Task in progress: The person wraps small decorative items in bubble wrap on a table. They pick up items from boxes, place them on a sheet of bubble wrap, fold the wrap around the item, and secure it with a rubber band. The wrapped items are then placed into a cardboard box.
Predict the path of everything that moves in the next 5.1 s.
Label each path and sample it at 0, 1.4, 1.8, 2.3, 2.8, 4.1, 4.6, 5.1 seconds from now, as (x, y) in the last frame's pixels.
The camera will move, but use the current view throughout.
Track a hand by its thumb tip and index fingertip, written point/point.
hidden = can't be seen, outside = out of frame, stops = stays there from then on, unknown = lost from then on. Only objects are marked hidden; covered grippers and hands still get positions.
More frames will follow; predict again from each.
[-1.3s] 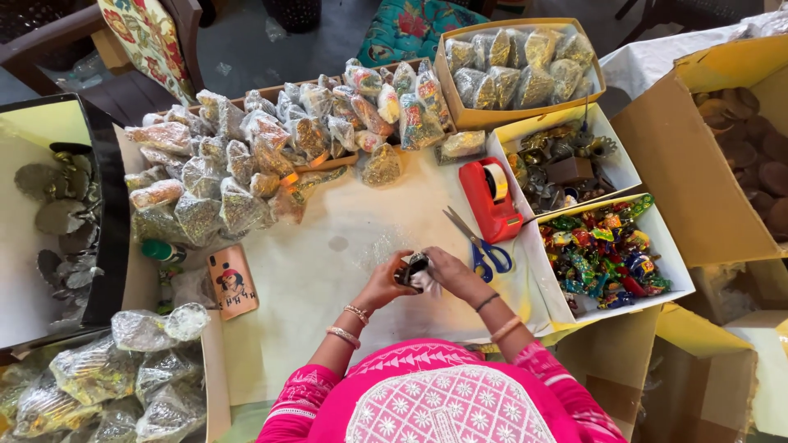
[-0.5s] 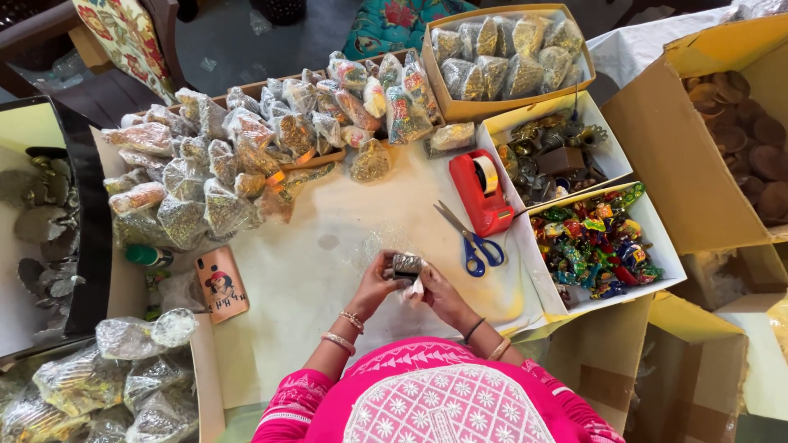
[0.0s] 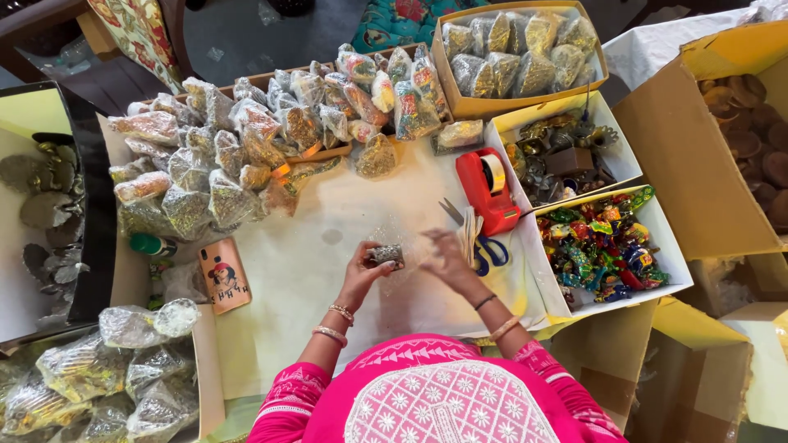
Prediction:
clear bubble wrap sheet: (385, 239) (371, 250) (375, 251) (378, 248) (389, 240) stops
left hand: (390, 265)/(382, 246) (375, 277)/(365, 235) (370, 261)/(357, 236) (373, 246)/(367, 247) (388, 269)/(394, 250) stops
right hand: (419, 266)/(421, 233) (387, 260)/(381, 252) (389, 269)/(391, 234) (391, 263)/(394, 237) (394, 270)/(395, 233) (395, 250)/(387, 243) (412, 234)/(401, 212) (398, 234)/(394, 230)

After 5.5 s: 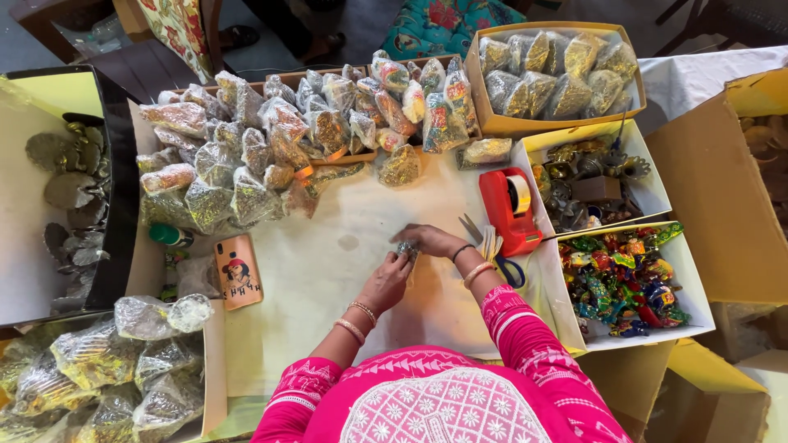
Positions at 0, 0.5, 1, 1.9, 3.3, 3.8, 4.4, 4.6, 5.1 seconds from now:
right hand: (415, 247)/(392, 240) (413, 242)/(408, 239) (411, 237)/(405, 230) (415, 233)/(413, 225) (416, 246)/(414, 235) (432, 253)/(431, 243) (415, 252)/(407, 235) (416, 250)/(406, 238) (415, 258)/(412, 234)

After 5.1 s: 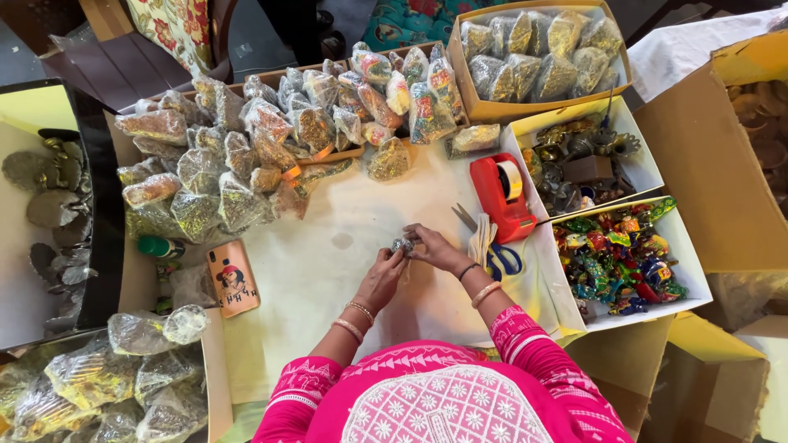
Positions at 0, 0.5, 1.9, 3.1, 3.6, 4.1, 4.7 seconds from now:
left hand: (394, 271)/(409, 254) (394, 272)/(409, 254) (394, 271)/(409, 254) (394, 276)/(408, 257) (388, 265)/(395, 249) (379, 267)/(392, 255) (386, 277)/(396, 269)
right hand: (408, 255)/(403, 232) (408, 257)/(404, 241) (405, 264)/(404, 239) (410, 254)/(403, 244) (412, 258)/(405, 245) (411, 257)/(405, 249) (412, 259)/(408, 252)

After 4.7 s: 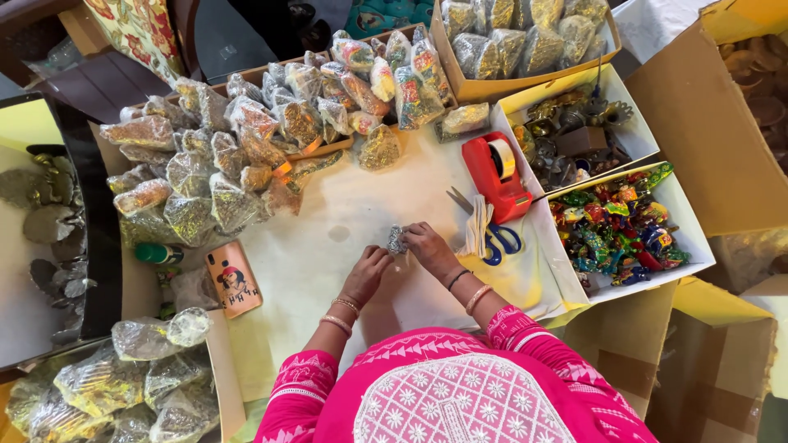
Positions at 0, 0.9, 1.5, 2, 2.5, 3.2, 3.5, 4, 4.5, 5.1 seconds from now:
left hand: (382, 266)/(392, 258) (393, 253)/(384, 247) (394, 254)/(386, 248) (392, 277)/(397, 261) (394, 252)/(400, 252) (398, 238)/(394, 234) (396, 244)/(387, 234) (396, 251)/(389, 246) (399, 247)/(395, 229) (392, 243)/(393, 232)
right hand: (407, 246)/(402, 239) (412, 262)/(398, 239) (399, 253)/(398, 240) (399, 254)/(396, 239) (404, 246)/(399, 237) (402, 253)/(402, 239) (403, 249)/(406, 240) (402, 246)/(404, 243) stops

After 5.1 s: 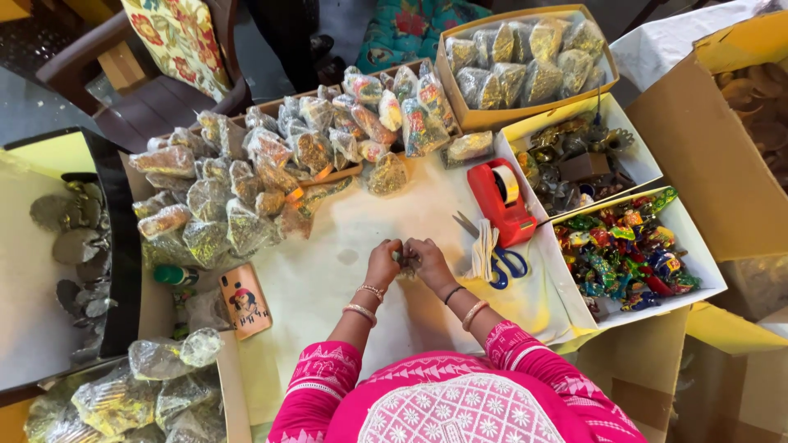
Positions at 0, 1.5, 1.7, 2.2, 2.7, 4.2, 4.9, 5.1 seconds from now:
right hand: (410, 260)/(406, 253) (405, 253)/(407, 249) (404, 254)/(409, 247) (445, 244)/(450, 237) (530, 212)/(532, 210) (521, 248)/(522, 237) (408, 258)/(411, 252) (407, 256)/(410, 250)

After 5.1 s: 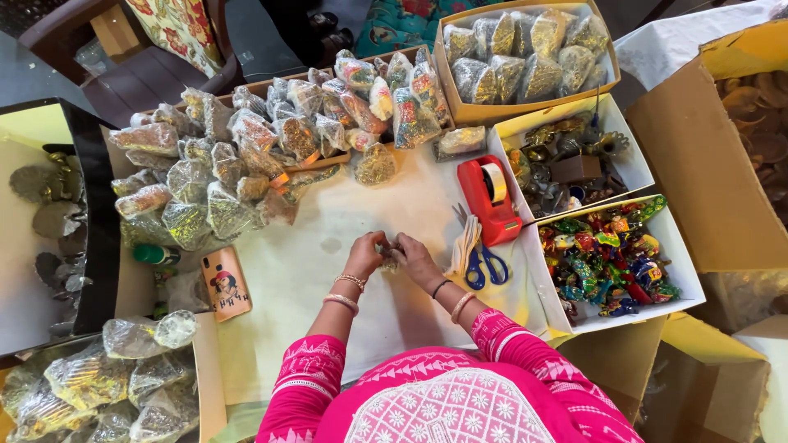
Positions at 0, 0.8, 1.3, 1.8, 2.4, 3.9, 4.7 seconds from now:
small dark patterned metal ornament: (388, 253) (387, 253) (386, 250) (389, 252) (390, 253) (374, 248) (311, 224)
clear bubble wrap sheet: (388, 255) (388, 254) (389, 251) (391, 253) (390, 254) (376, 248) (312, 224)
left hand: (384, 255)/(383, 246) (391, 254)/(384, 238) (385, 251)/(386, 239) (387, 252)/(387, 239) (389, 251)/(388, 242) (373, 249)/(371, 239) (316, 227)/(304, 216)
right hand: (392, 252)/(396, 246) (392, 247)/(403, 238) (395, 248)/(403, 242) (394, 249)/(398, 244) (394, 248)/(402, 245) (423, 268)/(421, 256) (426, 270)/(423, 254)

